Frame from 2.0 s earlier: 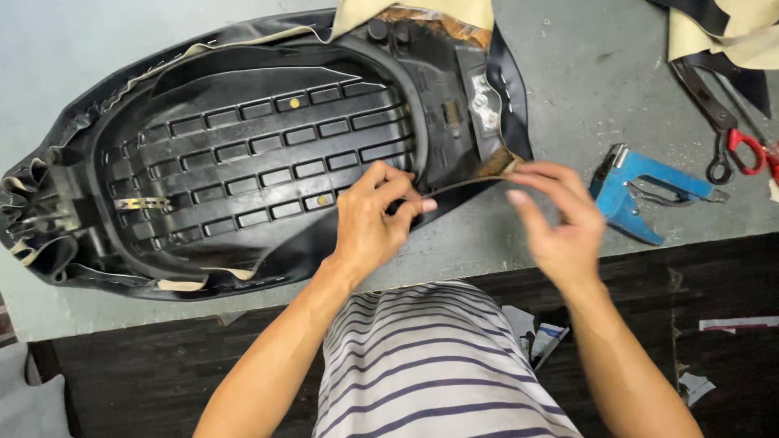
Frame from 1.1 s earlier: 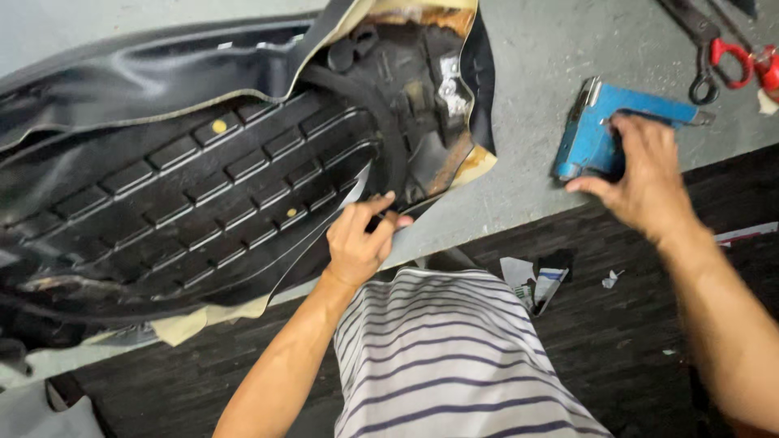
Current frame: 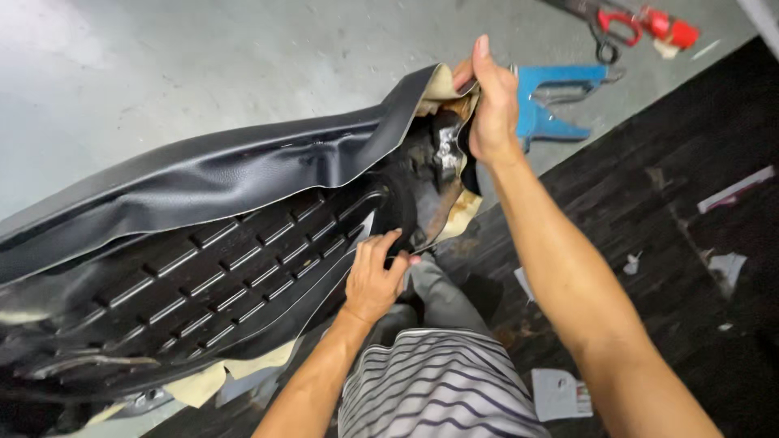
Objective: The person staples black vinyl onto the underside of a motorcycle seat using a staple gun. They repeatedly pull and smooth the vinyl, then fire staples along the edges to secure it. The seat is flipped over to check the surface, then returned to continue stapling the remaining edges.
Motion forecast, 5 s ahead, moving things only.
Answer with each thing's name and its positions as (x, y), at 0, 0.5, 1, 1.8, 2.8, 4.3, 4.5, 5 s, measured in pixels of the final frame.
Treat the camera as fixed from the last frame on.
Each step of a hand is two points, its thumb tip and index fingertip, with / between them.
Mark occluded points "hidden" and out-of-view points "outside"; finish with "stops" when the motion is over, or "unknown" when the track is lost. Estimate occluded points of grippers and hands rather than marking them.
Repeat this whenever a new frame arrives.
motorcycle seat with black vinyl cover: (213, 249) (233, 232) (236, 231) (253, 238) (239, 238) (250, 228) (253, 226) (246, 229)
blue staple gun: (548, 100) hidden hidden (447, 327) (428, 305) (466, 300) (461, 296) (446, 290)
left hand: (413, 258)/(403, 252) (409, 257)/(395, 255) (414, 265)/(399, 265) (404, 262)/(390, 269) (398, 250)/(391, 255) (412, 243)/(407, 239) stops

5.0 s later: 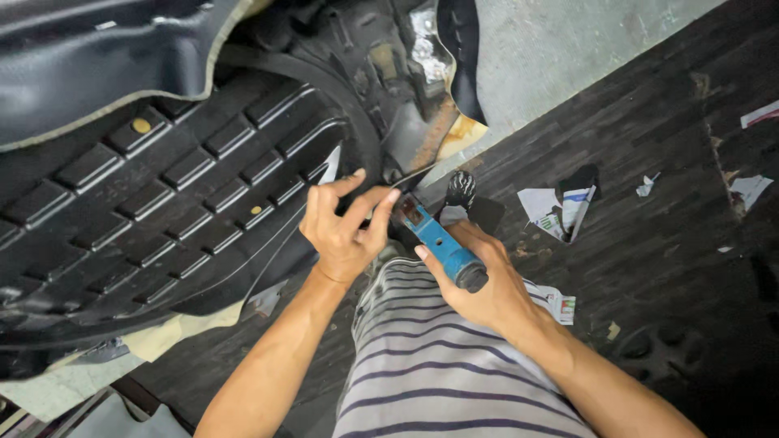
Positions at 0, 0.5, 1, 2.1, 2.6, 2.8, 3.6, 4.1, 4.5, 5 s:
motorcycle seat with black vinyl cover: (158, 183) (205, 191) (151, 167) (127, 120) (114, 140) (117, 150) (141, 173) (163, 187) (93, 148) (110, 139)
blue staple gun: (438, 243) (442, 246) (418, 210) (484, 220) (466, 210) (457, 201) (412, 212) (426, 194) (466, 210) (512, 213)
left hand: (391, 194)/(384, 191) (388, 213)/(386, 207) (374, 171)/(369, 154) (348, 98)/(332, 82) (376, 127)/(364, 128) (378, 135)/(372, 134) (374, 156)/(365, 153) (380, 170)/(380, 167) (354, 125)/(350, 111) (342, 94)/(318, 100)
right hand: (424, 252)/(434, 245) (419, 240)/(434, 239) (401, 219)/(418, 210) (468, 240)/(482, 233) (449, 232)/(468, 218) (436, 220)/(451, 211) (405, 218)/(421, 214) (416, 211)/(431, 205) (449, 230)/(457, 222) (503, 239)/(519, 238)

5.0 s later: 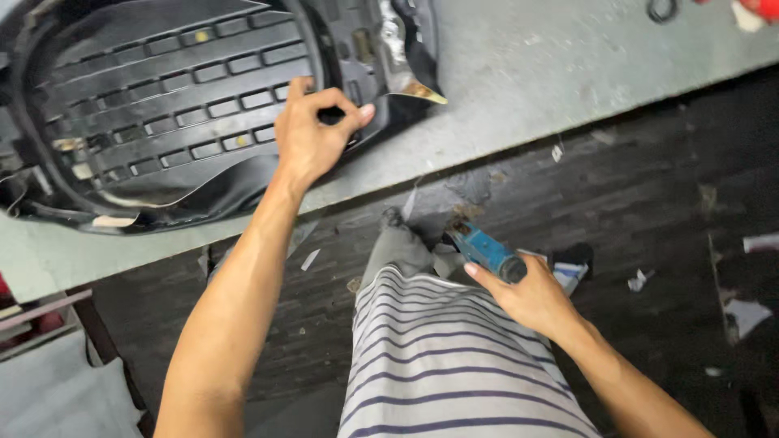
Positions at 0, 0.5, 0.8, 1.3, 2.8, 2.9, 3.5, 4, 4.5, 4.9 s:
motorcycle seat with black vinyl cover: (195, 97) (187, 102) (207, 109) (248, 141) (182, 91) (183, 89) (188, 100) (213, 119) (251, 169) (197, 104)
blue staple gun: (484, 251) (451, 199) (439, 192) (439, 191) (506, 208) (507, 206) (462, 191) (439, 178) (447, 175) (475, 190)
left hand: (371, 116)/(352, 116) (391, 130)/(372, 139) (394, 135)/(381, 140) (406, 162)/(396, 165) (386, 121)/(372, 111) (393, 123)/(376, 114) (403, 134)/(389, 127) (405, 153)/(399, 141) (414, 188)/(415, 185) (402, 136)/(393, 120)
right hand: (470, 270)/(487, 276) (433, 218)/(448, 217) (420, 206)/(438, 204) (430, 201)/(440, 196) (489, 227)/(502, 234) (488, 225)/(503, 234) (446, 206)/(465, 204) (425, 188)/(447, 177) (428, 177)/(441, 171) (455, 209)/(472, 205)

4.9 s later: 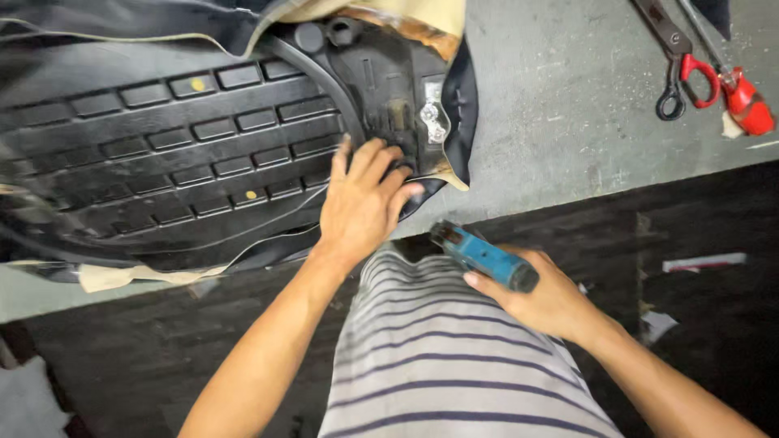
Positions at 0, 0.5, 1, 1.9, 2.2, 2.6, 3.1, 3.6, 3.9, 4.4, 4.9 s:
motorcycle seat with black vinyl cover: (183, 140) (181, 136) (212, 148) (164, 182) (164, 161) (171, 157) (186, 150) (194, 149) (226, 167) (171, 160) (176, 167)
blue staple gun: (483, 257) (475, 237) (457, 218) (498, 261) (515, 264) (506, 269) (460, 227) (449, 204) (443, 204) (477, 246) (516, 263)
left hand: (414, 192)/(405, 173) (409, 187)/(401, 178) (402, 211)/(406, 188) (401, 182)/(399, 166) (417, 172)/(400, 152) (425, 177)/(405, 161) (416, 177)/(409, 170) (405, 175)/(402, 167) (406, 186)/(402, 164) (382, 156)/(380, 154) (405, 173)/(397, 146)
right hand: (465, 278)/(476, 267) (462, 255)/(477, 246) (442, 230)/(454, 220) (482, 282)/(487, 279) (499, 283)/(503, 277) (489, 288)/(495, 287) (448, 243)/(466, 238) (429, 220)/(451, 222) (429, 216)/(439, 214) (458, 263)/(468, 256) (498, 279)/(502, 274)

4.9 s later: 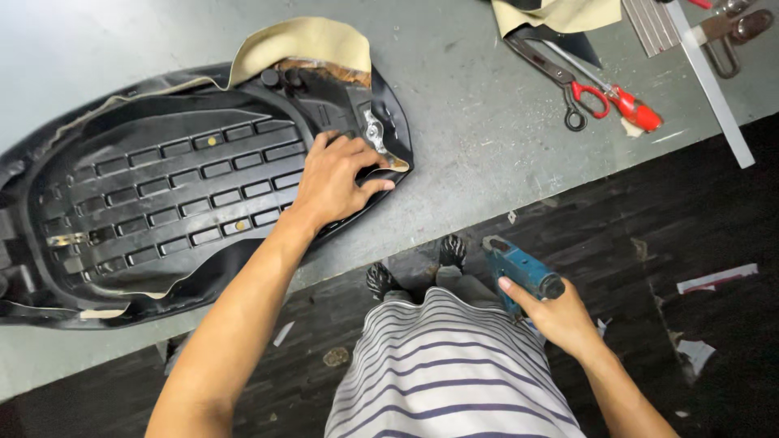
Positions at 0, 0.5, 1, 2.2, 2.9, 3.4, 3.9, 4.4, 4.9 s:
motorcycle seat with black vinyl cover: (189, 201) (192, 195) (196, 200) (217, 219) (187, 199) (188, 204) (183, 203) stops
blue staple gun: (521, 270) (498, 251) (450, 214) (445, 210) (501, 260) (499, 253) (502, 256) (496, 261) (494, 264)
left hand: (394, 189)/(383, 168) (389, 169)/(378, 161) (395, 184)/(394, 179) (400, 202)/(401, 190) (382, 174)/(375, 158) (372, 211)/(373, 188) (371, 204)/(364, 191) (371, 203)/(364, 192) (377, 207)/(366, 189)
right hand: (506, 287)/(510, 286) (487, 269)/(501, 278) (440, 233)/(460, 234) (431, 229)/(441, 225) (486, 277)/(491, 276) (486, 271)/(491, 272) (490, 271)/(498, 281) (487, 278)/(498, 291) (484, 282)/(497, 294)

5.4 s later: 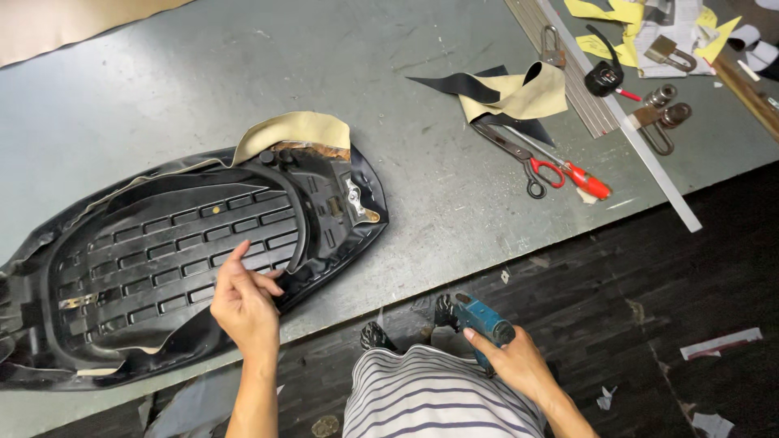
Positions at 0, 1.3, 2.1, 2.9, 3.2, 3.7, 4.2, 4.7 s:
motorcycle seat with black vinyl cover: (185, 265) (185, 265) (178, 262) (177, 254) (174, 255) (187, 249) (193, 247) (182, 249)
blue staple gun: (481, 320) (478, 249) (477, 245) (478, 244) (477, 244) (477, 252) stops
left hand: (246, 262)/(246, 242) (286, 239)/(270, 227) (285, 248)/(277, 237) (284, 244)/(280, 230) (309, 223)/(311, 207) (370, 226)/(363, 221) (366, 234)/(362, 230) (383, 240)/(377, 231)
right hand: (469, 334)/(479, 346) (464, 258)/(487, 264) (463, 254)/(479, 258) (465, 254)/(476, 264) (464, 254)/(475, 266) (463, 262)/(480, 273) (464, 268)/(479, 268) (467, 267)/(480, 268)

